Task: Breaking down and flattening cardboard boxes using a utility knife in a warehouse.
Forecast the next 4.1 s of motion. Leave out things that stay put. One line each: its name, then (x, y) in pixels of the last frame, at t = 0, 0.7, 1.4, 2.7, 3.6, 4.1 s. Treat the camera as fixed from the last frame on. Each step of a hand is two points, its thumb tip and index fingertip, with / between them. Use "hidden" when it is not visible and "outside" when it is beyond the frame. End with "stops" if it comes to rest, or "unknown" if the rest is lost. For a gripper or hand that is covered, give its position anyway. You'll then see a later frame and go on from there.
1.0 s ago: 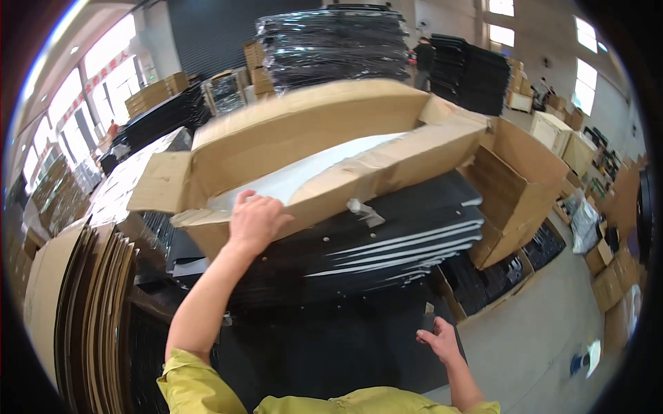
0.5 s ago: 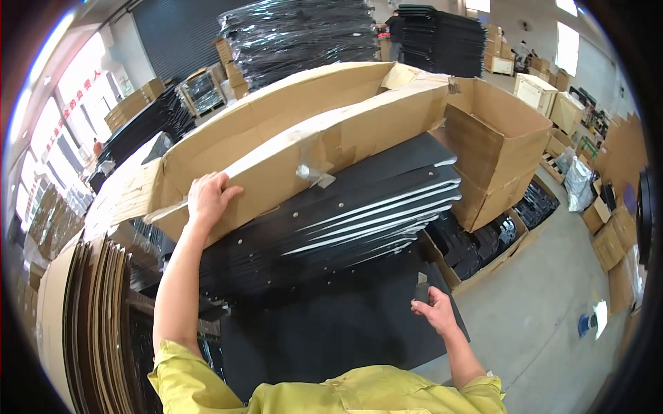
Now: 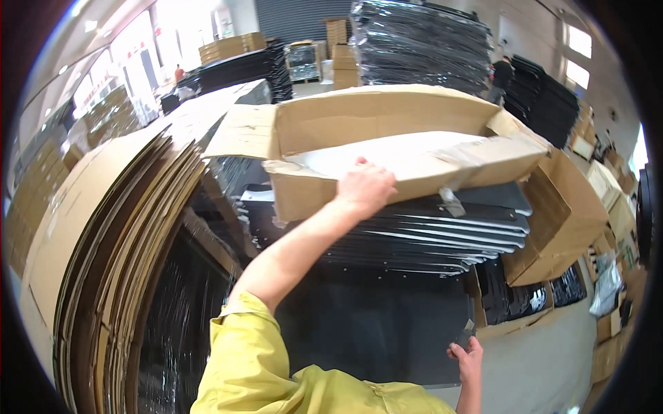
long open cardboard box: (394, 150) (458, 233) (435, 405) hidden outside outside
black utility knife: (466, 336) hidden hidden hidden outside outside
left hand: (392, 192)/(384, 184) (474, 332)/(465, 337) outside unknown
right hand: (455, 345)/(459, 341) (464, 262)/(457, 256) (473, 305)/(466, 314) outside outside outside

